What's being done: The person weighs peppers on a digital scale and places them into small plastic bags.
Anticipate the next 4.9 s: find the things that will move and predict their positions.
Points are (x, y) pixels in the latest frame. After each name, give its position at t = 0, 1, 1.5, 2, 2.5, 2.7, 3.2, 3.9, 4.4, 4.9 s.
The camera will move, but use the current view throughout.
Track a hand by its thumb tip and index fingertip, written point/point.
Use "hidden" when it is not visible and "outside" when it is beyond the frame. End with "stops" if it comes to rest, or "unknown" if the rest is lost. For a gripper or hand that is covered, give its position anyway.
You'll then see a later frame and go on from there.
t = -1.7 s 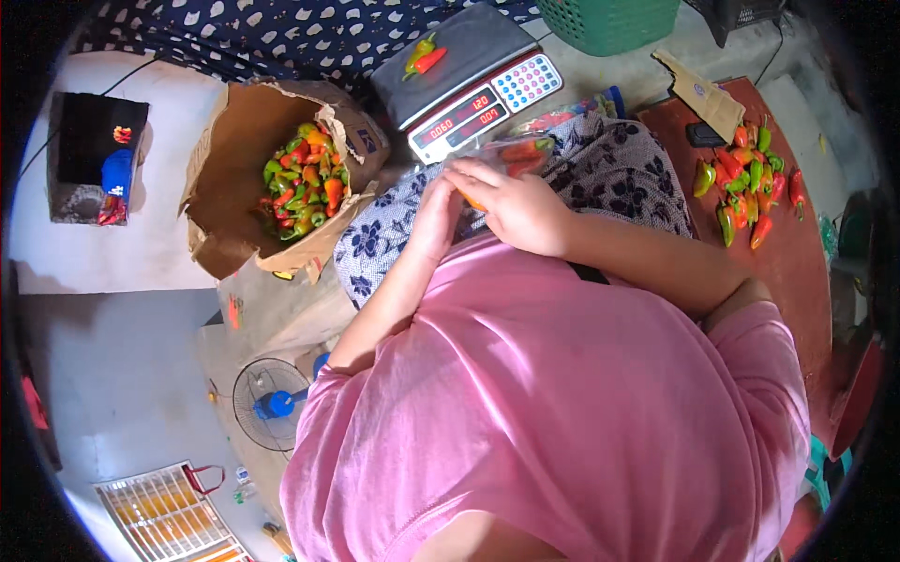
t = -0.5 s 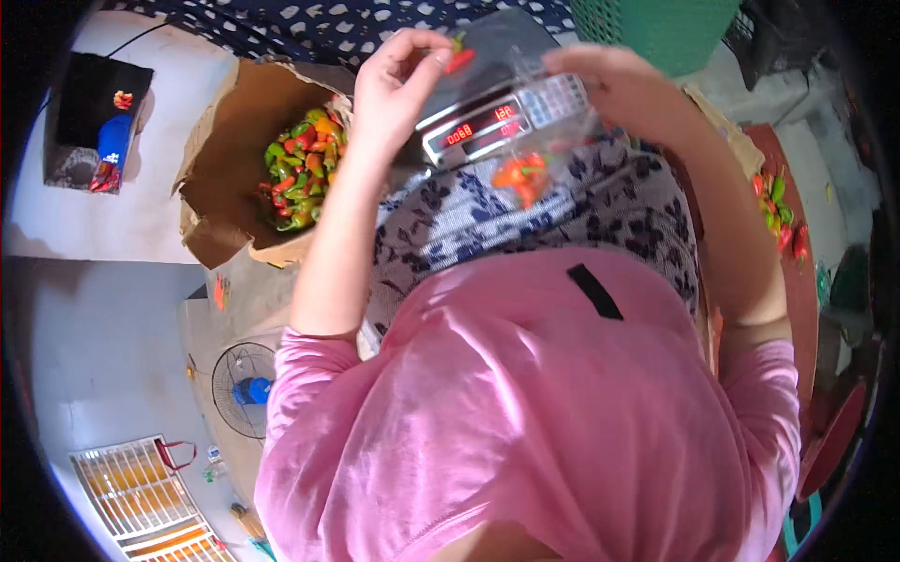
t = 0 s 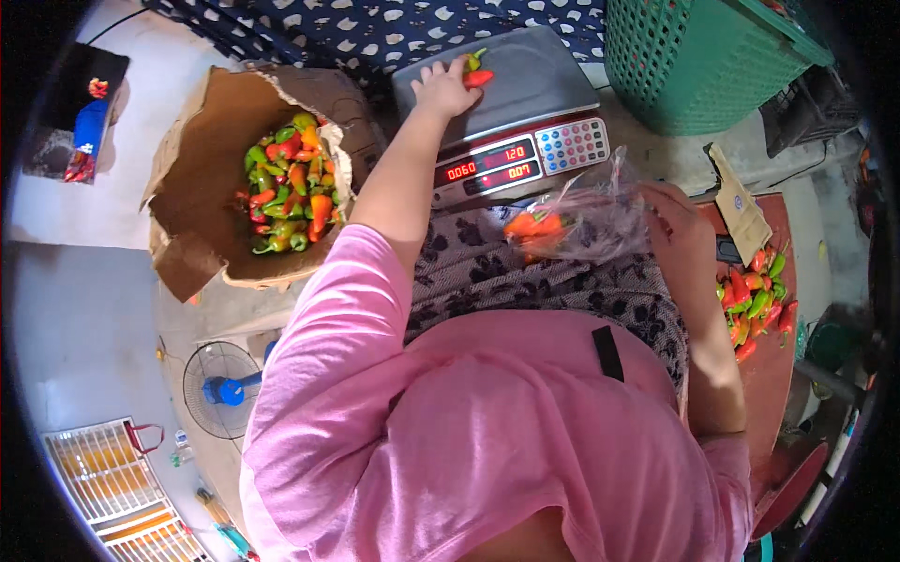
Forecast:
clear plastic bag of peppers: (562, 225) (620, 259) (608, 232) (567, 240) (628, 300) (620, 307) (596, 214) (572, 321) (556, 316) (571, 338)
handful of red and green peppers: (475, 72) (612, 172) (573, 235) (552, 240) (619, 125) (595, 126) (560, 129) hidden hidden hidden
left hand: (477, 93)/(456, 57) (624, 215)/(625, 170) (570, 278)/(584, 219) (551, 281)/(562, 234) (601, 174)/(553, 164) (603, 187)/(533, 172) (521, 128)/(544, 95) (564, 295)/(573, 279) (525, 305)/(534, 283) (502, 309)/(512, 284)
right hand: (657, 222)/(640, 191) (631, 249)/(656, 173) (593, 254)/(615, 198) (576, 266)/(593, 205) (683, 178)/(659, 53) (699, 181)/(655, 24) (641, 183)/(602, 52) (490, 367)/(446, 331) (482, 376)/(436, 347) (480, 363)/(434, 332)

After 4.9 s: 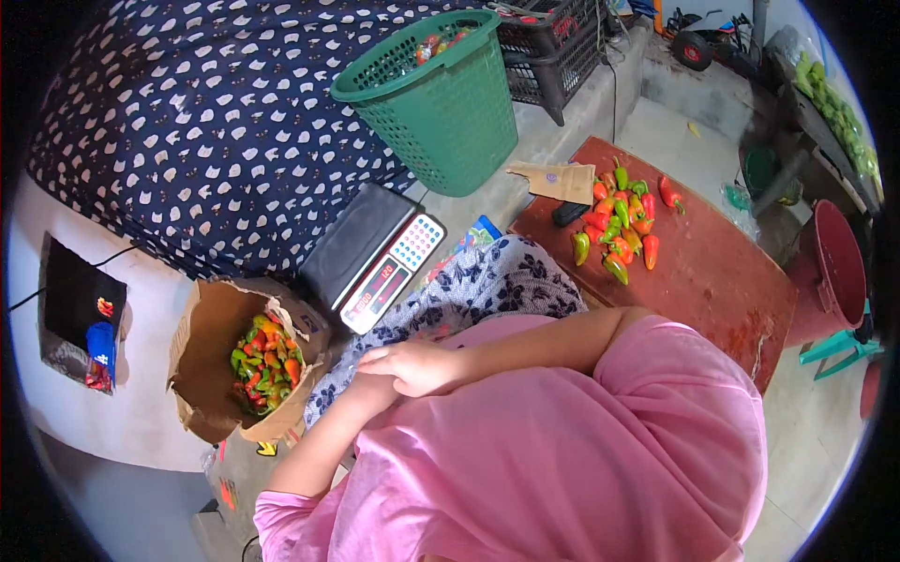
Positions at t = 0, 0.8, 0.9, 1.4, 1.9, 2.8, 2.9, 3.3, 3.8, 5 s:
clear plastic bag of peppers: (417, 317) (371, 285) (376, 293) (388, 378) (415, 371) (394, 353) (376, 362) (412, 369) (412, 363) (372, 295)
left hand: (415, 355)/(414, 338) (342, 273)/(317, 227) (344, 257)/(334, 230) (352, 283)/(352, 279) (304, 355)/(289, 330) (299, 229)/(304, 228) (201, 208)/(234, 213) (314, 345)/(343, 311) (260, 262)/(285, 254) (368, 334)/(354, 305)
right hand: (399, 379)/(359, 370) (347, 195)/(306, 189) (340, 192)/(303, 169) (423, 404)/(361, 380) (386, 360)/(377, 356) (391, 423)/(395, 412) (388, 418)/(390, 408) (381, 374)/(396, 377) (364, 336)/(381, 349) (386, 248)/(366, 245)

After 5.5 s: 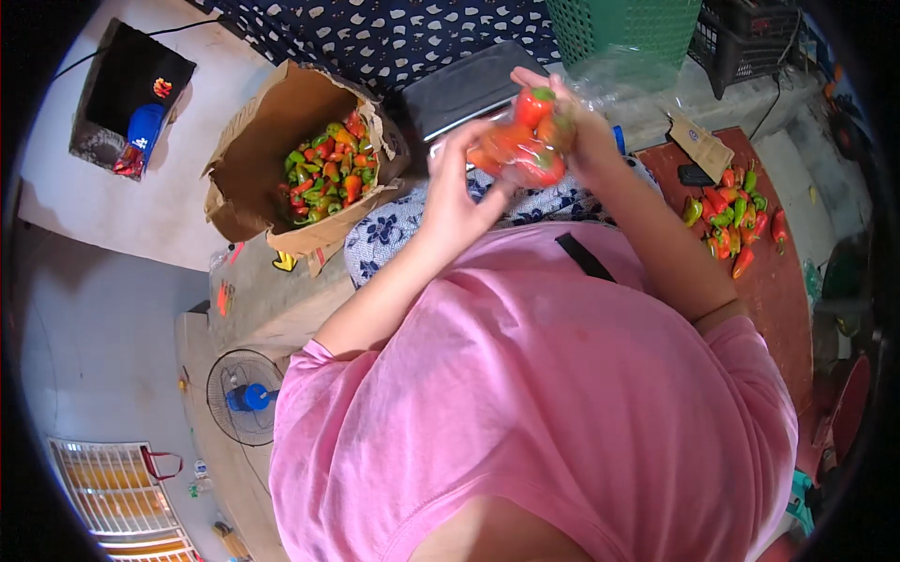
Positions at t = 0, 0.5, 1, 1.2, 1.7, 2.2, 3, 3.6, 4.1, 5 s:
clear plastic bag of peppers: (526, 140) (539, 232) (541, 244) (544, 256) (531, 249) (426, 117) (282, 108) (484, 191) (508, 189) (508, 198)
left hand: (508, 185)/(505, 134) (492, 146)/(515, 162) (420, 153)/(423, 113) (498, 247)/(482, 220) (455, 200)/(445, 194) (445, 155)/(463, 175) (408, 127)/(436, 128) (434, 144)/(432, 131) (478, 148)/(468, 147) (504, 214)/(499, 179)
right hand: (555, 79)/(512, 82) (492, 196)/(498, 223) (492, 224)/(506, 249) (495, 243)/(503, 259) (485, 221)/(465, 230) (440, 110)/(428, 110) (396, 76)/(377, 76) (471, 135)/(460, 128) (500, 147)/(503, 147) (513, 216)/(520, 209)

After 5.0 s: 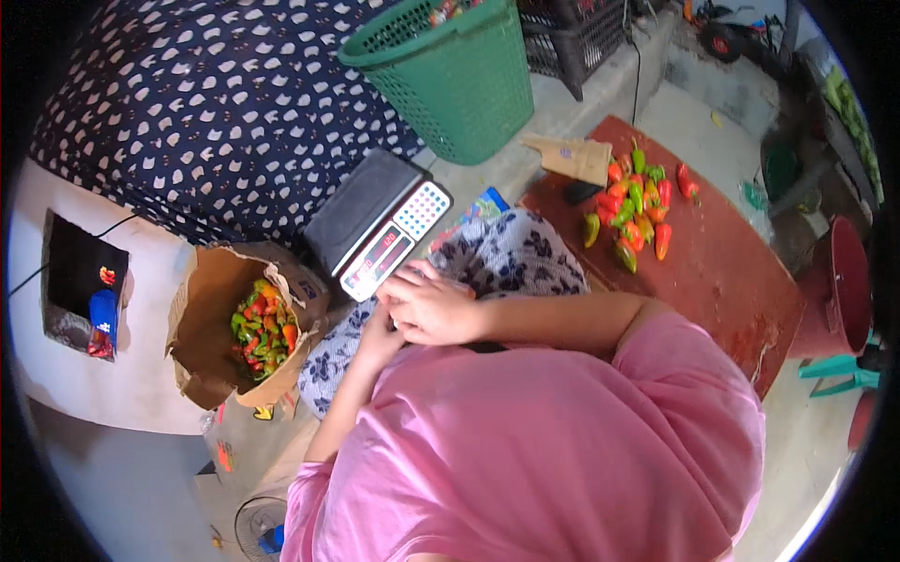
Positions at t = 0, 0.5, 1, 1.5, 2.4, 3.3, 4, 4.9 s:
clear plastic bag of peppers: (396, 313) (403, 312) (388, 291) hidden hidden hidden hidden hidden
left hand: (409, 321)/(396, 292) (429, 325)/(407, 289) (371, 312)/(353, 296) (390, 313)/(387, 302) (366, 307)/(361, 302) (367, 299)/(364, 296) (373, 309)/(371, 309) (374, 315)/(373, 317)
right hand: (404, 327)/(408, 319) (410, 339)/(413, 335) (353, 248)/(351, 255) (496, 235)/(497, 232) (497, 258)/(499, 252) stops

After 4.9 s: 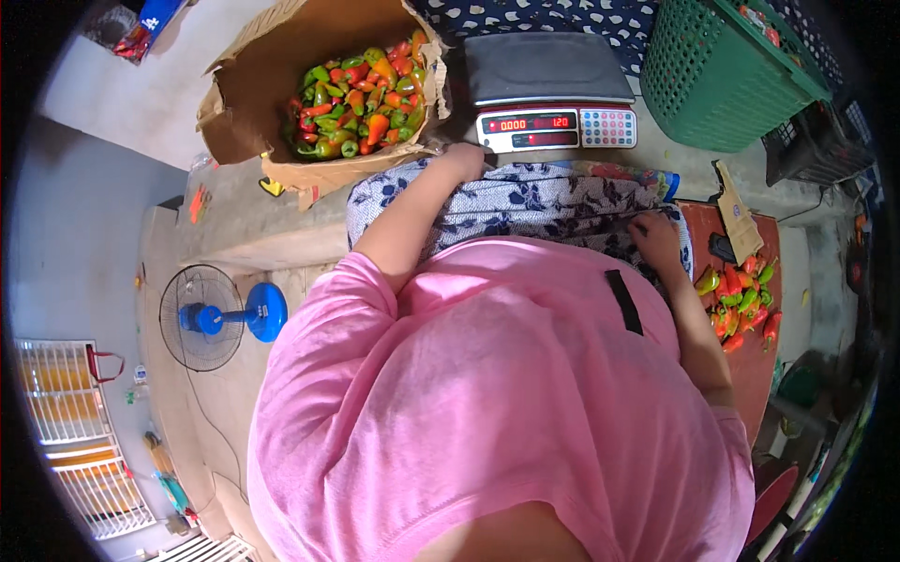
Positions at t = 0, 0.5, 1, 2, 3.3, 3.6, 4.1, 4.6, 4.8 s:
empty clear plastic bag: hidden hidden hidden hidden (646, 130) (655, 213) (631, 166) (654, 123) (657, 182)
left hand: (476, 171)/(470, 171) (473, 167)/(471, 160) (475, 158)/(475, 144) (493, 129)/(486, 130) outside/(702, 550) (643, 179)/(666, 150) (582, 100)/(576, 106) (567, 98)/(561, 118) (586, 189)/(582, 184)
right hand: (630, 230)/(635, 224) (629, 229)/(632, 224) (628, 229)/(632, 223) (628, 226)/(632, 222) (676, 163)/(675, 155) (657, 184)/(652, 174) (693, 181)/(679, 178) (747, 159)/(737, 154) (748, 153)/(734, 155)

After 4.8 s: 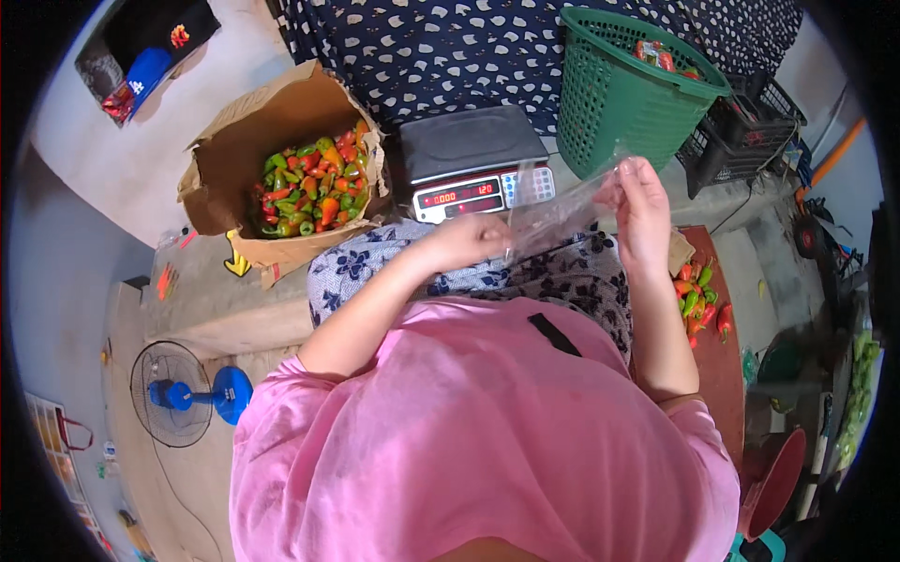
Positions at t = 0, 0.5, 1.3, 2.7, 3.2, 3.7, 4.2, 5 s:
empty clear plastic bag: (560, 214) (547, 261) (543, 267) (543, 190) (526, 251) (528, 250) (525, 252) (521, 240)
left hand: (505, 234)/(504, 233) (553, 214)/(557, 197) (522, 225)/(514, 226) (487, 213)/(496, 221) (519, 256)/(520, 229) (511, 247)/(512, 233) (511, 249)/(517, 240) (505, 251)/(509, 230)
right hand: (627, 166)/(617, 172) (578, 203)/(565, 211) (574, 217)/(572, 213) (556, 220)/(551, 215) (542, 243)/(535, 234) (547, 245)/(541, 232) (534, 248)/(529, 237) (554, 237)/(548, 225)

